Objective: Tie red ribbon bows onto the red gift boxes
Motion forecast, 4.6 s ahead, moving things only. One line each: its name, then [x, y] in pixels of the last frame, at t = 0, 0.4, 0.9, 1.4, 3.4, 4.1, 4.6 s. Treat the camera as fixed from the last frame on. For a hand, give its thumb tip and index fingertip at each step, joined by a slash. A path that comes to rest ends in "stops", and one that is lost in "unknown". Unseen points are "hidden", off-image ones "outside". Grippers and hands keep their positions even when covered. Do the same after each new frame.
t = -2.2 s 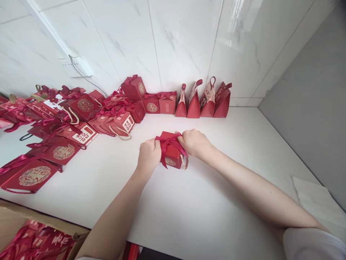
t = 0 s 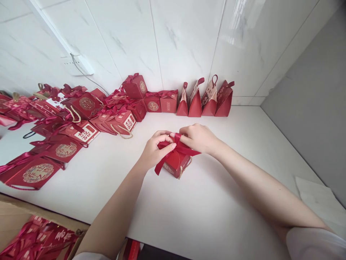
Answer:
red gift box with ribbon bow: [176, 158] [175, 157] [174, 155] [178, 146] [184, 130] [177, 129] [181, 127]
left hand: [175, 145]/[173, 147] [176, 147]/[174, 149] [167, 166]/[168, 129] [175, 160]/[172, 132] [180, 142]/[171, 118] [171, 125]/[177, 120] [170, 129]/[169, 120]
right hand: [175, 134]/[186, 143] [177, 136]/[187, 144] [188, 128]/[196, 136] [190, 135]/[194, 141] [198, 124]/[183, 125] [187, 139]/[183, 123] [190, 135]/[183, 127]

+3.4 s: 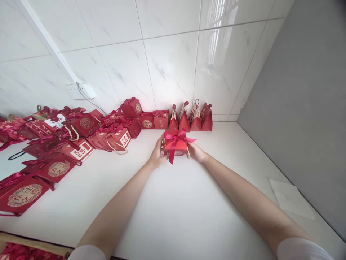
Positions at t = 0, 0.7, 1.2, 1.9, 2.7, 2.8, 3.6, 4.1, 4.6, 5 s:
left hand: [173, 155]/[164, 134] [164, 140]/[169, 135] [163, 143]/[163, 136] [162, 140]/[164, 138] [162, 140]/[165, 139] [162, 140]/[165, 139] [162, 140]/[165, 138] [162, 140]/[165, 138] [162, 141]/[163, 137] [164, 143]/[163, 136]
right hand: [187, 138]/[175, 140] [179, 151]/[175, 138] [181, 148]/[175, 141] [181, 145]/[175, 140] [181, 145]/[176, 142] [181, 145]/[176, 142] [180, 145]/[176, 143] [180, 145]/[176, 143] [180, 147]/[176, 141] [180, 151]/[176, 141]

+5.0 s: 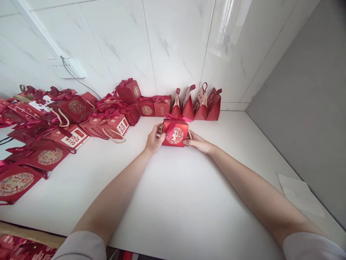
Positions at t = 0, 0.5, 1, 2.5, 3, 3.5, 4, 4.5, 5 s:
red gift box with ribbon bow: [175, 133] [175, 135] [181, 133] [172, 131] [157, 123] [156, 124] [158, 122] [179, 131] [183, 135]
left hand: [165, 133]/[164, 124] [162, 129]/[171, 131] [173, 137]/[174, 127] [158, 127]/[168, 130] [146, 123]/[166, 126] [146, 124]/[164, 126] [146, 122]/[164, 126] [177, 144]/[168, 123] [179, 147]/[171, 124]
right hand: [183, 142]/[178, 131] [186, 138]/[178, 133] [187, 131]/[184, 123] [187, 133]/[184, 135] [187, 133]/[183, 131] [186, 134]/[182, 134] [185, 135]/[182, 134] [189, 130]/[187, 126] [190, 128]/[184, 129]

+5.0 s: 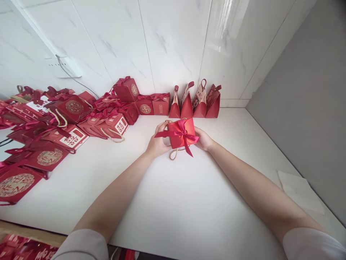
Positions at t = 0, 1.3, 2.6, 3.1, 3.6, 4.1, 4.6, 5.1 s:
red gift box with ribbon bow: [182, 134] [174, 143] [170, 154] [169, 155] [168, 159] [168, 160] stops
left hand: [178, 146]/[169, 122] [157, 163]/[158, 155] [158, 139]/[159, 154] [160, 141]/[154, 157] [169, 152]/[167, 150] [166, 153]/[166, 153] [167, 153]/[166, 153] [156, 142]/[158, 143]
right hand: [189, 126]/[183, 127] [187, 136]/[181, 135] [181, 147]/[188, 156] [182, 148]/[187, 156] [179, 155]/[187, 164] [179, 154]/[184, 163] [182, 156]/[186, 163] [183, 157]/[185, 166]

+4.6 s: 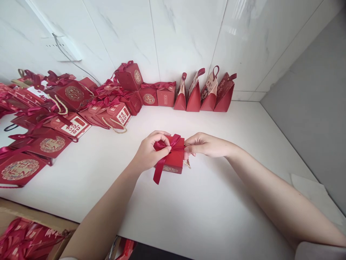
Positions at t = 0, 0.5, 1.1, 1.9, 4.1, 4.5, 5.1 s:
red gift box with ribbon bow: [170, 155] [168, 156] [167, 157] [168, 161] [159, 131] stops
left hand: [170, 147]/[168, 148] [158, 136]/[161, 136] [162, 142]/[160, 150] [164, 142]/[154, 153] unknown
right hand: [187, 152]/[190, 160] [188, 154]/[189, 163] [183, 132]/[177, 139] [183, 150]/[188, 156] [181, 139]/[179, 145] [178, 143]/[174, 149] [174, 152]/[166, 150]

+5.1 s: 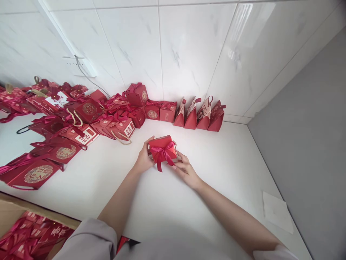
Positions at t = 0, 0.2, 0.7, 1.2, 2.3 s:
red gift box with ribbon bow: [163, 149] [161, 149] [157, 142] [170, 153] [158, 142]
left hand: [163, 159]/[155, 138] [161, 158]/[153, 137] [157, 154]/[148, 138] [164, 162]/[165, 153] [144, 142]/[157, 138]
right hand: [173, 167]/[167, 165] [174, 168]/[169, 163] [175, 165]/[174, 154] [173, 170]/[186, 143] [179, 158]/[180, 152]

